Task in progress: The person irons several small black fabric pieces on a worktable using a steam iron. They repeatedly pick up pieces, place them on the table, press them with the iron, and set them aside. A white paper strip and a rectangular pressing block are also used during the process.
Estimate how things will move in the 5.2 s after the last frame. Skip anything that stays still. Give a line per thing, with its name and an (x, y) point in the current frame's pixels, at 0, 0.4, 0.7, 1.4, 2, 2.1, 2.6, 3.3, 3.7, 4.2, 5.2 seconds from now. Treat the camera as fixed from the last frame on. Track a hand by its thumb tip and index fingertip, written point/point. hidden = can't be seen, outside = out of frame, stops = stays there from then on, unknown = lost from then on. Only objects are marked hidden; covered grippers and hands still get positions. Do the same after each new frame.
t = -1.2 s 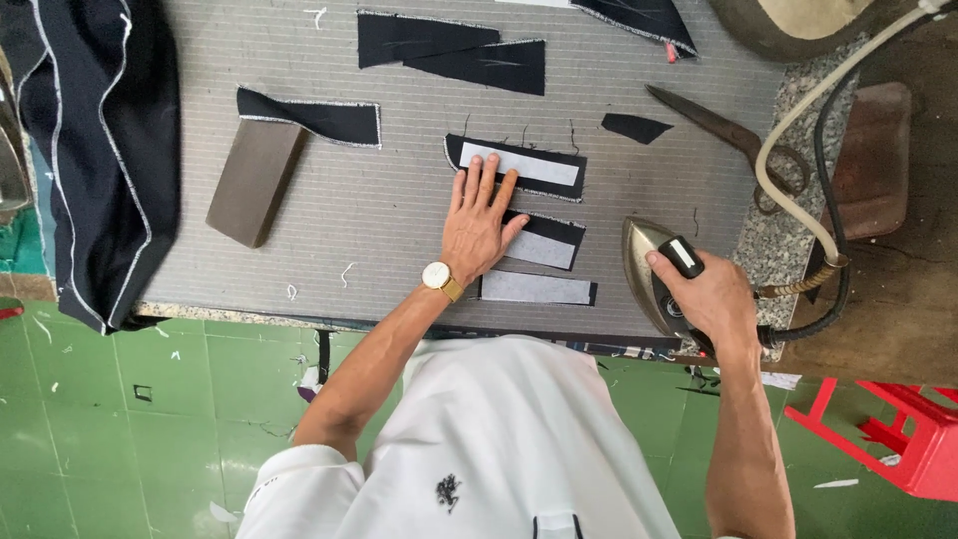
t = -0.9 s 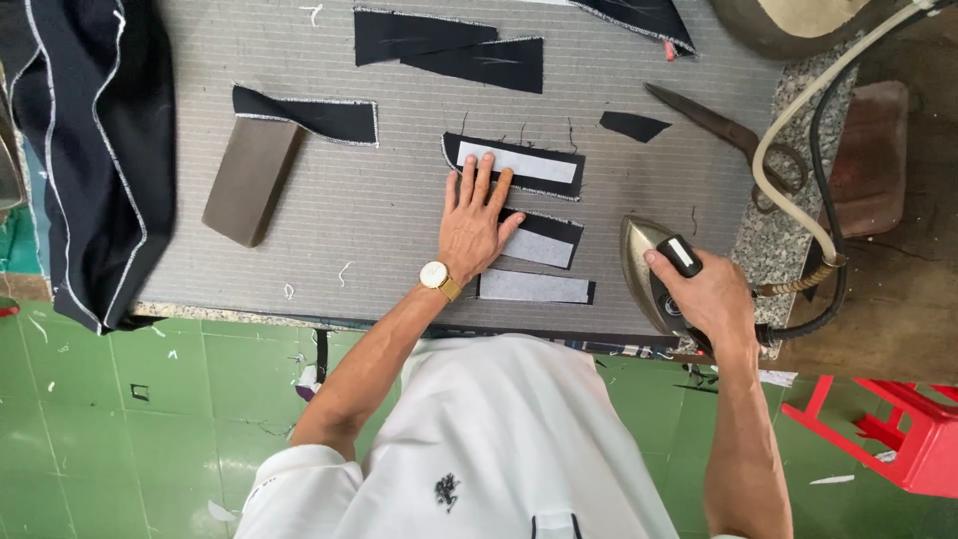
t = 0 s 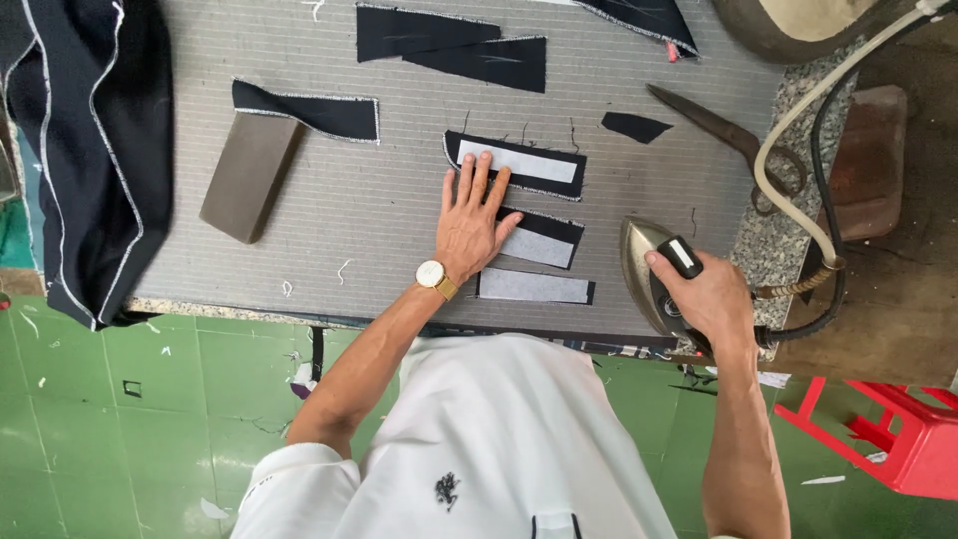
steam iron with black handle: (666, 279) (666, 279) (666, 278) (666, 278) (666, 278) (666, 278) (667, 278) (664, 277) (655, 265) (585, 205) (570, 183)
right hand: (646, 260)/(677, 294) (649, 260)/(679, 296) (647, 261)/(677, 297) (654, 265)/(683, 269) (650, 265)/(680, 269) (652, 263)/(680, 268) (652, 261)/(679, 270) (649, 264)/(676, 274) (628, 254)/(663, 264) (542, 197)/(582, 205) (525, 174)/(559, 183)

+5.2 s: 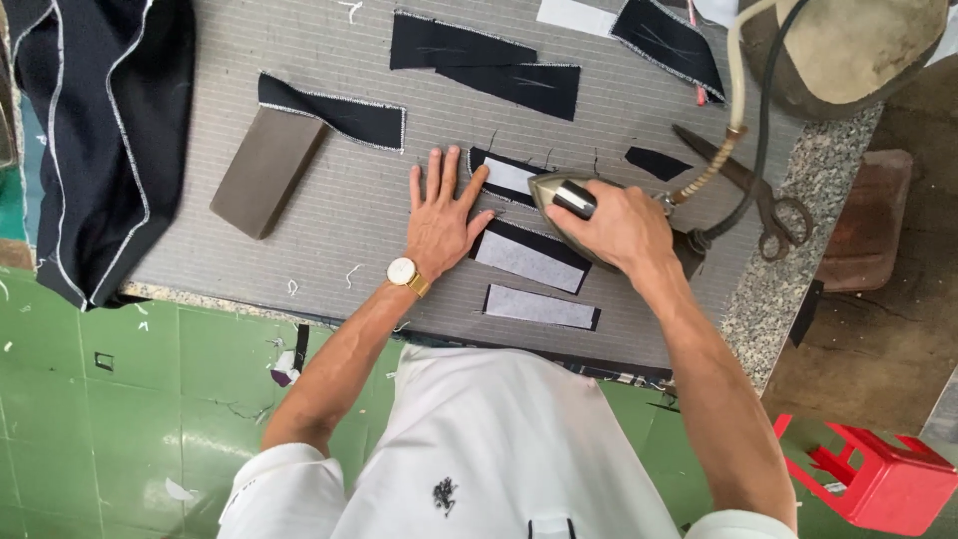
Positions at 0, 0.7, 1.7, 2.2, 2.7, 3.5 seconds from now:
steam iron with black handle: (596, 217) (500, 174) (677, 285) (526, 200) (520, 184) (683, 281)
gray-brown rectangular pressing block: (266, 171) (266, 171) (266, 171) (268, 163) (287, 211) (381, 210)
left hand: (496, 211)/(486, 167) (391, 223)/(371, 201) (322, 211)/(282, 188) (296, 196)/(258, 167) (315, 253)/(277, 223) (387, 251)/(368, 206)
right hand: (552, 204)/(583, 215) (428, 162)/(459, 169) (656, 260)/(682, 286) (460, 192)/(497, 206) (465, 174)/(498, 189) (668, 257)/(690, 278)

